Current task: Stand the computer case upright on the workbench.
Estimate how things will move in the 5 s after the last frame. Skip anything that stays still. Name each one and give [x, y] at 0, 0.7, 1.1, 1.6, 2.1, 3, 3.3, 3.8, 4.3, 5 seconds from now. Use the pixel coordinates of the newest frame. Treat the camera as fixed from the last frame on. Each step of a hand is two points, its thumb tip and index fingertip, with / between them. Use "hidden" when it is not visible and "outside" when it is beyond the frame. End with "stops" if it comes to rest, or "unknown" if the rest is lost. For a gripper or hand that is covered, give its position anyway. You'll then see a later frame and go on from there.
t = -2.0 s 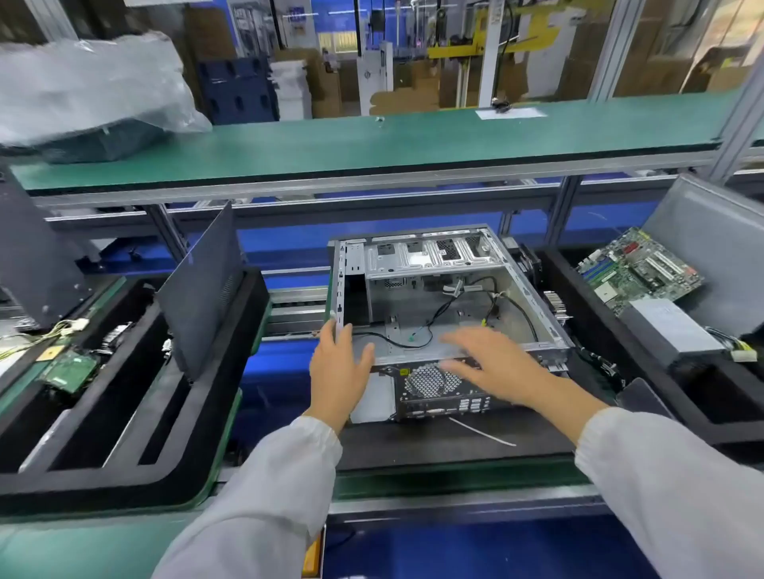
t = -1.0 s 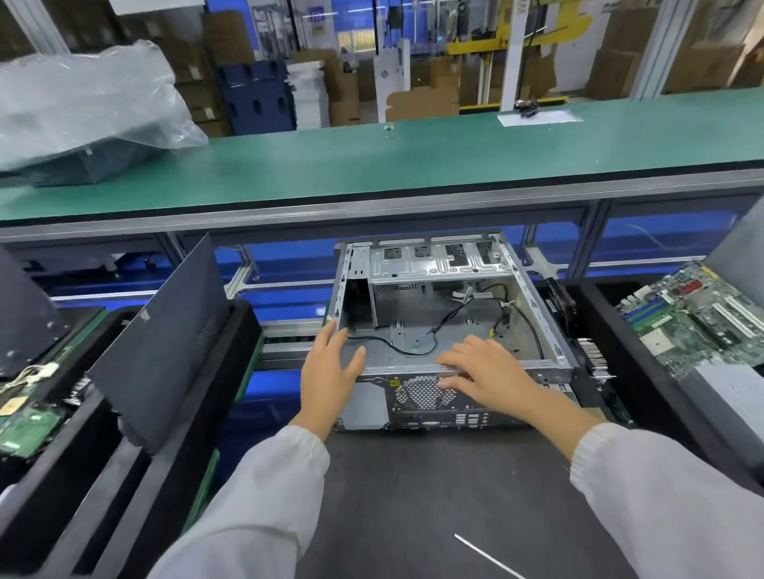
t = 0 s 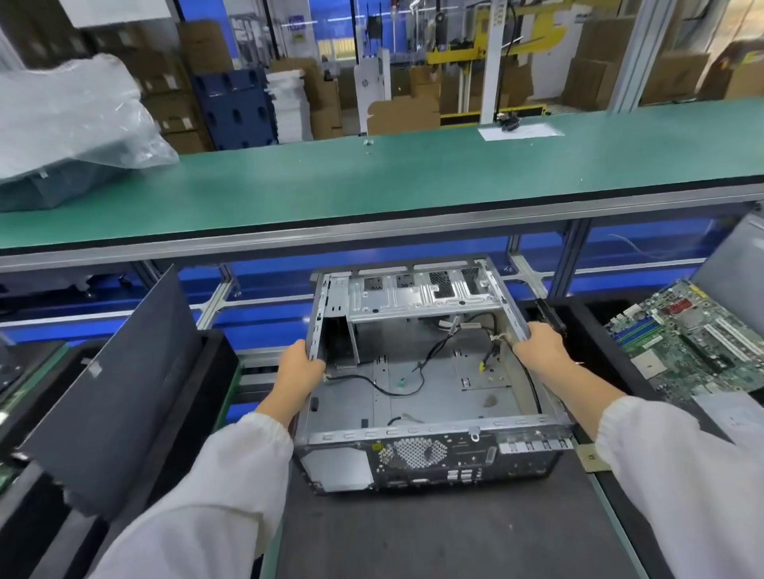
open black computer case: [424, 372] [399, 294] [400, 311] [399, 324] [398, 331] [404, 349] [398, 345] [403, 336] [404, 330] [408, 272]
left hand: [314, 364]/[316, 360] [284, 345]/[269, 304] [293, 365]/[279, 326] [290, 371]/[272, 346] [290, 380]/[268, 353] [293, 420]/[280, 403] [298, 433]/[287, 410] [300, 422]/[282, 394] [291, 406]/[292, 393] [312, 348]/[311, 343]
right hand: [517, 345]/[519, 339] [532, 324]/[540, 284] [518, 348]/[529, 307] [523, 371]/[543, 334] [525, 369]/[545, 349] [520, 411]/[537, 382] [517, 444]/[533, 388] [515, 426]/[523, 388] [522, 400]/[522, 371] [512, 333]/[515, 317]

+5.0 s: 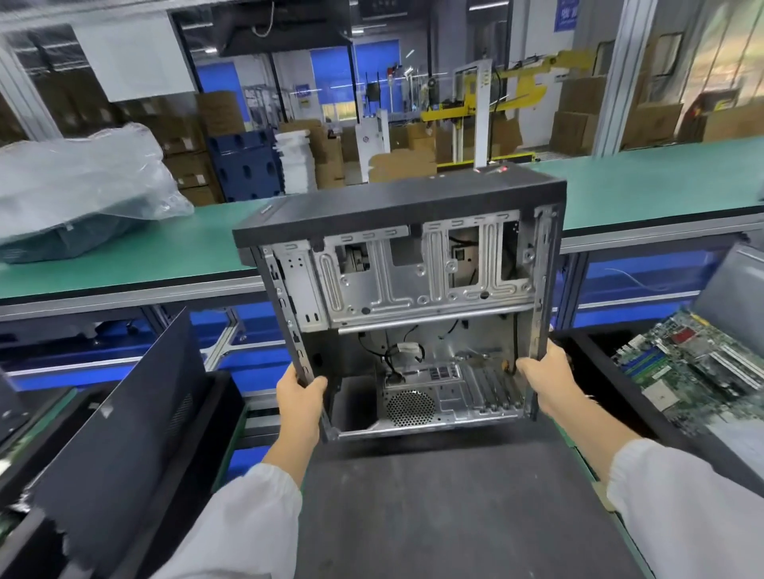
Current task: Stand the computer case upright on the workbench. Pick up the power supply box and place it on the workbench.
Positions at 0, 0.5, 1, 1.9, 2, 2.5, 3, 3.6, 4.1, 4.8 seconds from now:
open black computer case: [412, 306] [424, 317] [422, 321] stops
gray power supply box: [735, 449] [735, 449] [735, 449] [735, 449] [735, 449] [735, 449] [708, 466] [753, 469] [657, 404] [442, 519]
left hand: [319, 383]/[318, 377] [338, 391]/[339, 378] [337, 393]/[334, 380] [388, 469]/[390, 468] [435, 489]/[442, 494] outside outside [729, 474]/[720, 481] [660, 417]/[667, 424] [387, 532]/[407, 533]
right hand: [517, 363]/[519, 347] [523, 379]/[527, 367] [520, 377]/[524, 361] [514, 447]/[520, 438] [526, 468]/[519, 472] outside outside outside outside [506, 506]/[475, 526]

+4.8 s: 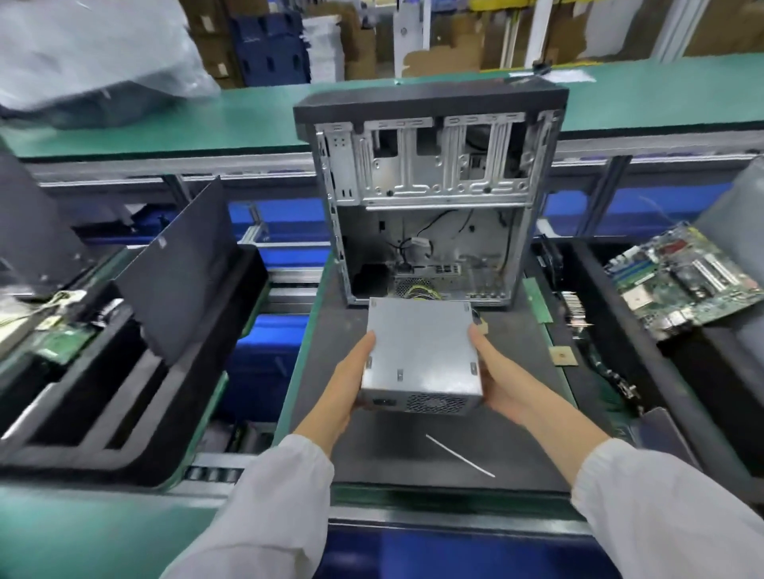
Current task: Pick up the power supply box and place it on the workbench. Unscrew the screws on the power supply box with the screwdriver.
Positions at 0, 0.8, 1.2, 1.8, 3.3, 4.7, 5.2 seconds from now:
gray power supply box: [421, 355] [428, 337] [418, 348] [437, 334] [421, 366] stops
orange and black screwdriver: hidden hidden hidden hidden outside [72, 471] [354, 272]
left hand: [375, 333]/[391, 343] [398, 352]/[386, 297] [381, 381]/[378, 326] [451, 381]/[447, 328] [308, 352]/[320, 362] [116, 472]/[142, 445] [381, 305]/[381, 297]
right hand: [467, 328]/[443, 345] [457, 350]/[455, 289] [478, 356]/[468, 344] [453, 317]/[453, 338] [319, 355]/[324, 362] [133, 456]/[157, 454] [356, 264]/[380, 265]

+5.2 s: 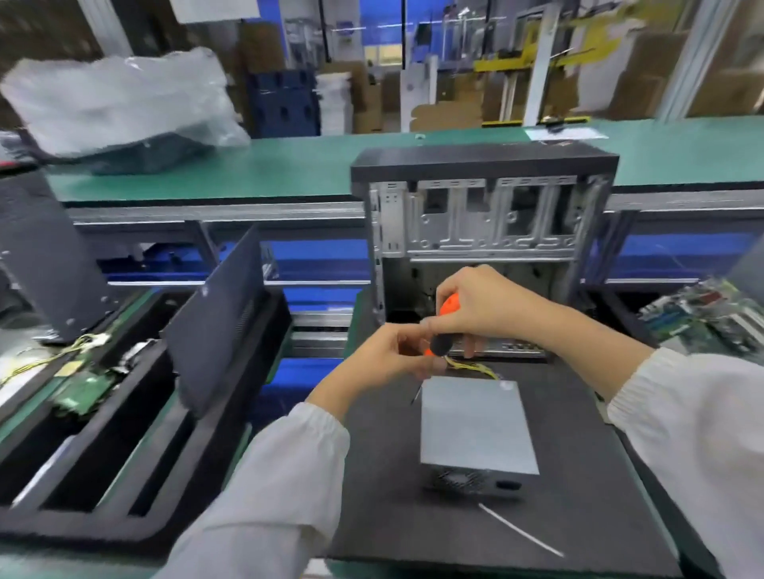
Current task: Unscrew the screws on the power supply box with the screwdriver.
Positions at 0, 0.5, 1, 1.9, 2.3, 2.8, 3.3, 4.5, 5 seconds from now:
orange and black screwdriver: [437, 341] [440, 314] [440, 314] [433, 318] [436, 317] stops
left hand: [443, 367]/[445, 359] [413, 381]/[430, 374] [425, 392]/[438, 374] [427, 391]/[435, 375] [421, 373]/[434, 356] [434, 359]/[445, 361] stops
right hand: [420, 325]/[443, 325] [435, 302]/[451, 304] [437, 304]/[452, 303] [418, 294]/[450, 297] [428, 313]/[444, 307] [407, 298]/[452, 296] [443, 318]/[425, 309] [431, 307]/[437, 301] [445, 309]/[432, 299]

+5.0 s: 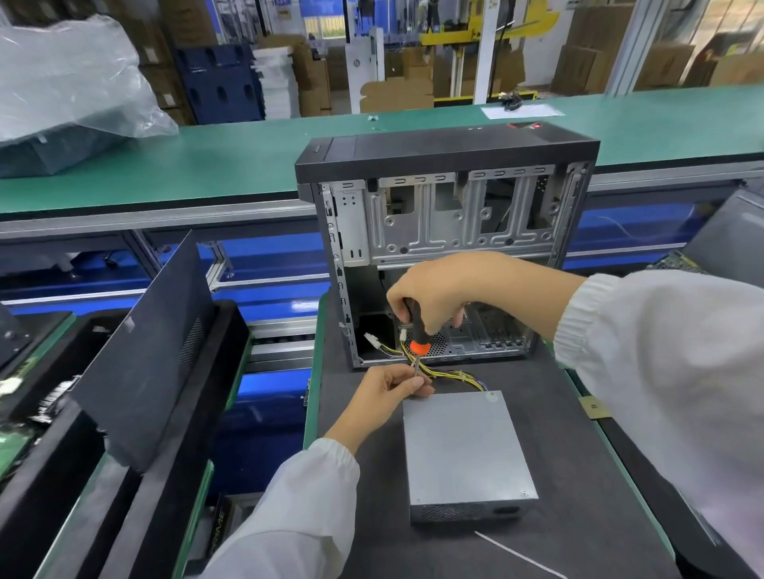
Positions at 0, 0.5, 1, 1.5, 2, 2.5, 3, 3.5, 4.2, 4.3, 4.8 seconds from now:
orange and black screwdriver: [419, 343] [420, 341] [419, 342] [414, 342] [445, 340] [446, 335] [454, 338] [456, 334] [450, 338] [446, 340] [457, 339]
left hand: [417, 380]/[427, 381] [417, 377]/[428, 376] [416, 374]/[430, 371] [389, 366]/[426, 378] [414, 368]/[451, 374] [436, 387]/[450, 384] [448, 387]/[447, 384] [439, 394]/[446, 382] [445, 394]/[443, 393] stops
right hand: [425, 328]/[409, 315] [406, 310]/[424, 300] [403, 311]/[425, 307] [388, 312]/[428, 313] [419, 312]/[454, 312] [414, 324]/[460, 317] [451, 335]/[445, 314] [471, 323]/[458, 305] [448, 318]/[444, 312] [450, 330]/[431, 317] [449, 319]/[449, 304]

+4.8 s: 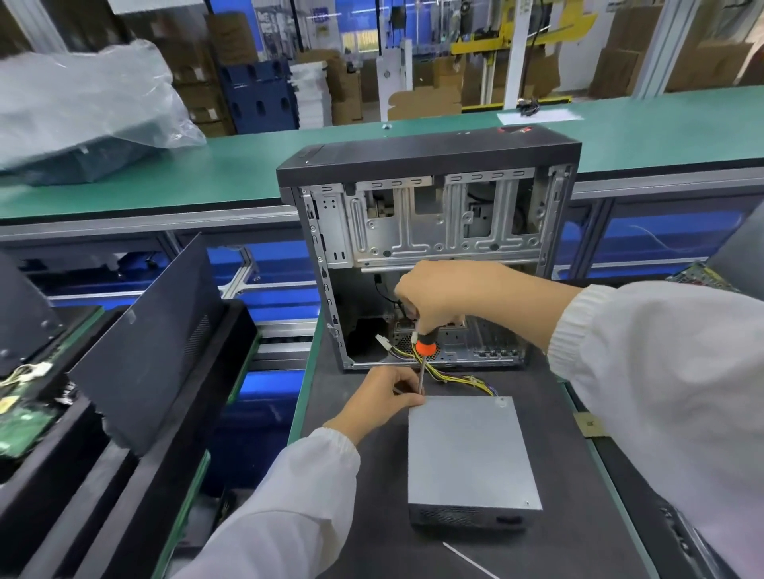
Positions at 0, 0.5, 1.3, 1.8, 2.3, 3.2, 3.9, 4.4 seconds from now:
orange and black screwdriver: [426, 343] [426, 341] [424, 337] [402, 338] [361, 404] [500, 341] [536, 342] [530, 346]
left hand: [424, 399]/[424, 398] [426, 396]/[425, 396] [429, 389]/[417, 390] [381, 402]/[376, 400] [345, 512]/[333, 507] [478, 396]/[480, 383] [505, 404]/[500, 388] [505, 405]/[504, 393]
right hand: [419, 322]/[419, 307] [401, 303]/[422, 298] [428, 324]/[415, 321] [407, 322]/[395, 320] [357, 389]/[353, 384] [492, 318]/[503, 309] [518, 318]/[532, 305] [514, 316]/[536, 310]

